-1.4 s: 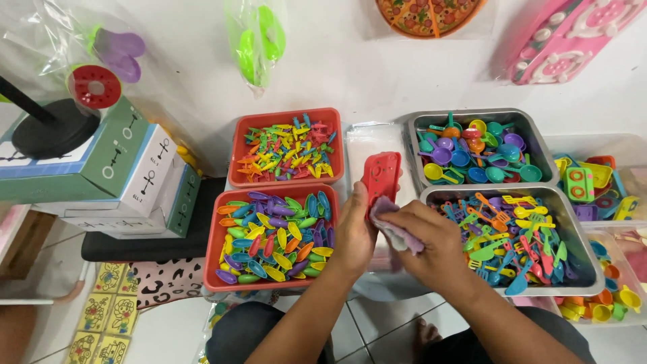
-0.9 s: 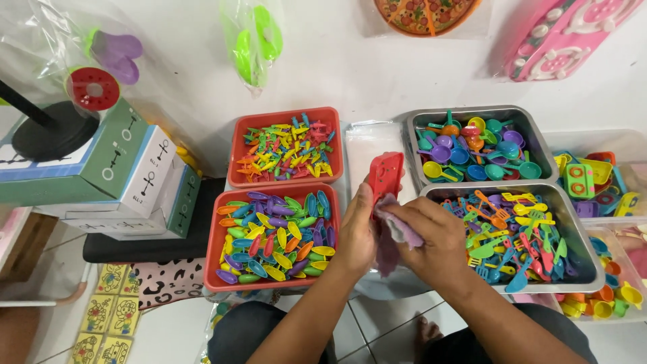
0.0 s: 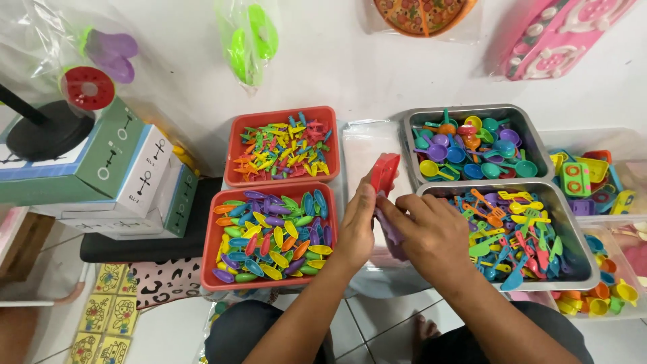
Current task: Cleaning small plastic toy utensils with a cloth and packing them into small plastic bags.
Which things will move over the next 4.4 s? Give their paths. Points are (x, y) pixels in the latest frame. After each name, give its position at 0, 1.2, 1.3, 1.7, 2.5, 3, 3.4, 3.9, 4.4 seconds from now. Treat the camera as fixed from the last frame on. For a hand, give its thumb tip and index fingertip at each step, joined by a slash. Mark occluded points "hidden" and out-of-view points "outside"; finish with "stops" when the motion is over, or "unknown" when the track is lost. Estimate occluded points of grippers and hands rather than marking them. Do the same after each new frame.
red toy stove: (383, 178) (392, 183) (392, 181) (379, 189) (366, 182) (362, 186) (344, 177) (352, 174) (355, 178)
purple cleaning cloth: (391, 231) (404, 220) (396, 226) (396, 219) (426, 196) (439, 174) (373, 193) (376, 189) (383, 181)
left hand: (364, 188)/(386, 163) (372, 189)/(399, 184) (367, 188)/(393, 182) (362, 185)/(390, 177) (363, 181)/(367, 163) (379, 200)/(365, 171) (308, 176)/(349, 154) (325, 182)/(359, 152) (354, 179)/(393, 199)
right hand: (400, 212)/(379, 202) (407, 207)/(391, 194) (398, 211)/(385, 201) (403, 203)/(393, 193) (433, 181)/(427, 172) (471, 176)/(463, 160) (364, 232)/(353, 205) (364, 230)/(358, 200) (380, 215)/(375, 184)

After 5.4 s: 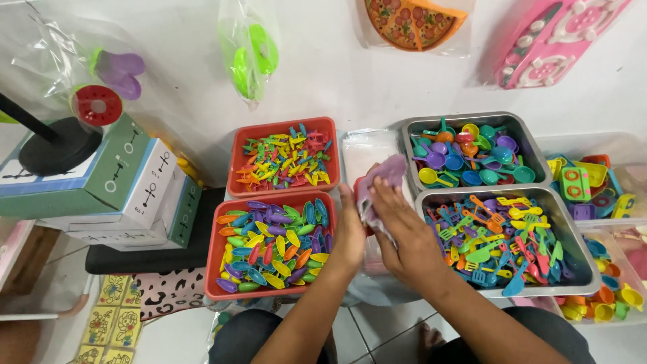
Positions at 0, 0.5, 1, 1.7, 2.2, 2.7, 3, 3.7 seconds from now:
red toy stove: (360, 189) (348, 185) (336, 181) (372, 220) (343, 183) (365, 200) (386, 204) hidden
purple cleaning cloth: (380, 188) (379, 196) (370, 202) (388, 197) (365, 207) (424, 182) (450, 169) (415, 212)
left hand: (340, 190)/(378, 173) (333, 188)/(376, 166) (307, 176)/(340, 154) (354, 183)/(374, 212) (305, 170)/(362, 162) (376, 192)/(371, 181) (395, 217)/(380, 184) (408, 204)/(402, 208)
right hand: (375, 234)/(368, 197) (366, 248)/(362, 221) (360, 254)/(351, 218) (390, 216)/(379, 191) (352, 253)/(342, 228) (458, 169)/(444, 167) (480, 155)/(472, 153) (419, 199)/(426, 183)

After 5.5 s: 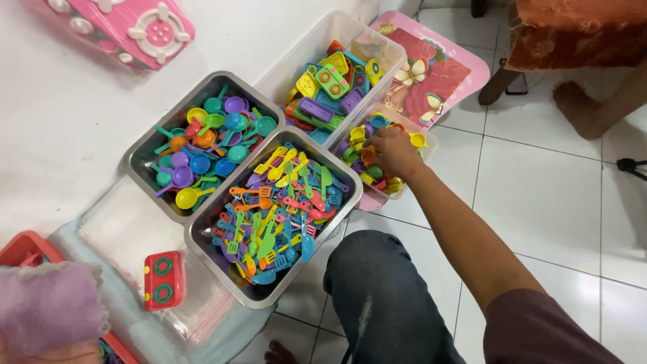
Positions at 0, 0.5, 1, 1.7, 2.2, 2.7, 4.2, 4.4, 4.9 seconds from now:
purple cleaning cloth: hidden (32, 315) (117, 290) (111, 313) (72, 318) (43, 338) (107, 333) (88, 341) (104, 329)
yellow toy pot: hidden (365, 145) (236, 196) (96, 311) (131, 245) (112, 289) (99, 300) (93, 309) (120, 282)
right hand: (375, 155)/(367, 147) (361, 154)/(368, 143) (242, 223)/(211, 190) (111, 327)/(72, 305) (135, 258)/(123, 246) (127, 307)/(94, 276) (119, 316)/(74, 303) (117, 310)/(90, 317) (130, 305)/(93, 269)

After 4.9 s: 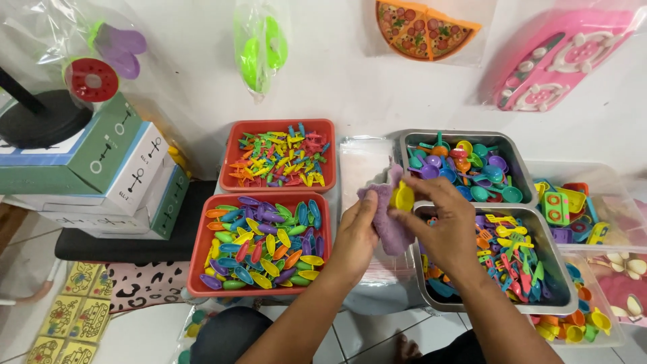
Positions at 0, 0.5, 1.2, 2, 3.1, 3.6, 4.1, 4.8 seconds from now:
purple cleaning cloth: (388, 213) (393, 213) (387, 215) (395, 218) (371, 198) (377, 208) (398, 197) (380, 223)
yellow toy pot: (403, 197) (411, 188) (402, 196) hidden (396, 197) (384, 217) (414, 196) (402, 202)
left hand: (369, 189)/(392, 203) (374, 192)/(396, 193) (364, 192)/(386, 191) (395, 211)/(397, 188) (357, 185)/(366, 180) (366, 195)/(389, 209) (402, 202)/(406, 212) (381, 194)/(383, 225)
right hand: (388, 213)/(402, 177) (399, 201)/(412, 165) (389, 210)/(398, 175) (399, 214)/(408, 183) (389, 214)/(399, 181) (380, 231)/(378, 201) (405, 206)/(411, 179) (399, 218)/(423, 182)

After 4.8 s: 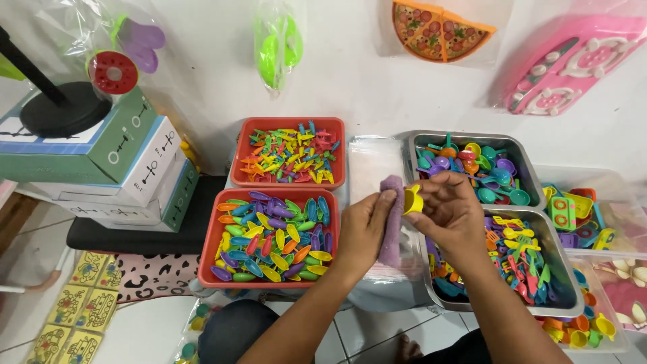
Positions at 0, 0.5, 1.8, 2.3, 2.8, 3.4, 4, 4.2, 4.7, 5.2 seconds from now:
purple cleaning cloth: (391, 219) (400, 216) (388, 205) (397, 214) (402, 213) (359, 186) (363, 186) (360, 184) (395, 200) (399, 206)
yellow toy pot: (412, 200) (423, 205) (386, 237) stops
purple toy pan: hidden hidden hidden hidden hidden (445, 172) (440, 181) (445, 178) (428, 207) (424, 194)
left hand: (393, 191)/(394, 222) (406, 208)/(400, 198) (406, 210)/(388, 203) (403, 208)/(387, 201) (404, 195)/(394, 205) (349, 165)/(354, 169) (356, 171)/(358, 171) (353, 169)/(356, 169) (393, 189)/(396, 189) (395, 190)/(399, 196)
right hand: (409, 215)/(434, 181) (424, 199)/(417, 192) (392, 232)/(392, 210) (412, 205)/(414, 197) (404, 217)/(412, 192) (464, 184)/(465, 170) (442, 195)/(444, 187) (449, 189)/(451, 183) (416, 218)/(424, 211) (433, 192)/(427, 201)

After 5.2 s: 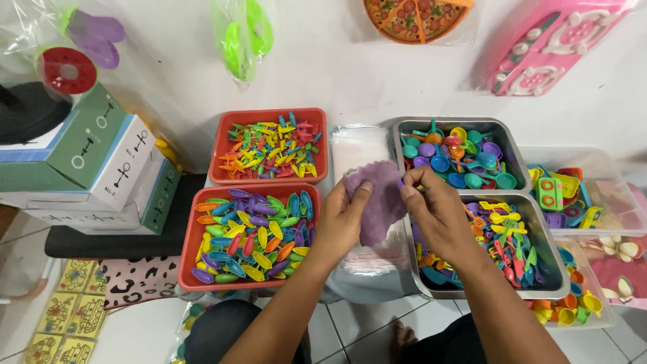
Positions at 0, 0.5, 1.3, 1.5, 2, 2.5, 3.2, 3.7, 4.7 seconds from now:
purple cleaning cloth: (377, 200) (355, 189) (374, 185) (376, 180) (369, 194) (371, 195) (377, 195) (375, 211) (369, 198)
purple toy pan: (402, 186) (376, 189) (384, 172) (386, 173) hidden hidden hidden hidden (376, 180)
left hand: (372, 184)/(378, 189) (365, 192)/(354, 196) (382, 194)/(374, 169) (377, 198)/(374, 188) (376, 188)/(364, 192) (385, 198)/(371, 183) (377, 198)/(381, 176) (370, 204)/(385, 195) (368, 182)/(372, 195)
right hand: (412, 184)/(406, 194) (385, 203)/(387, 180) (396, 191)/(384, 194) (400, 189)/(389, 191) (394, 199)/(381, 205) (394, 200)/(381, 204) (399, 193)/(388, 201) (396, 212)/(394, 226) (392, 203)/(376, 196)

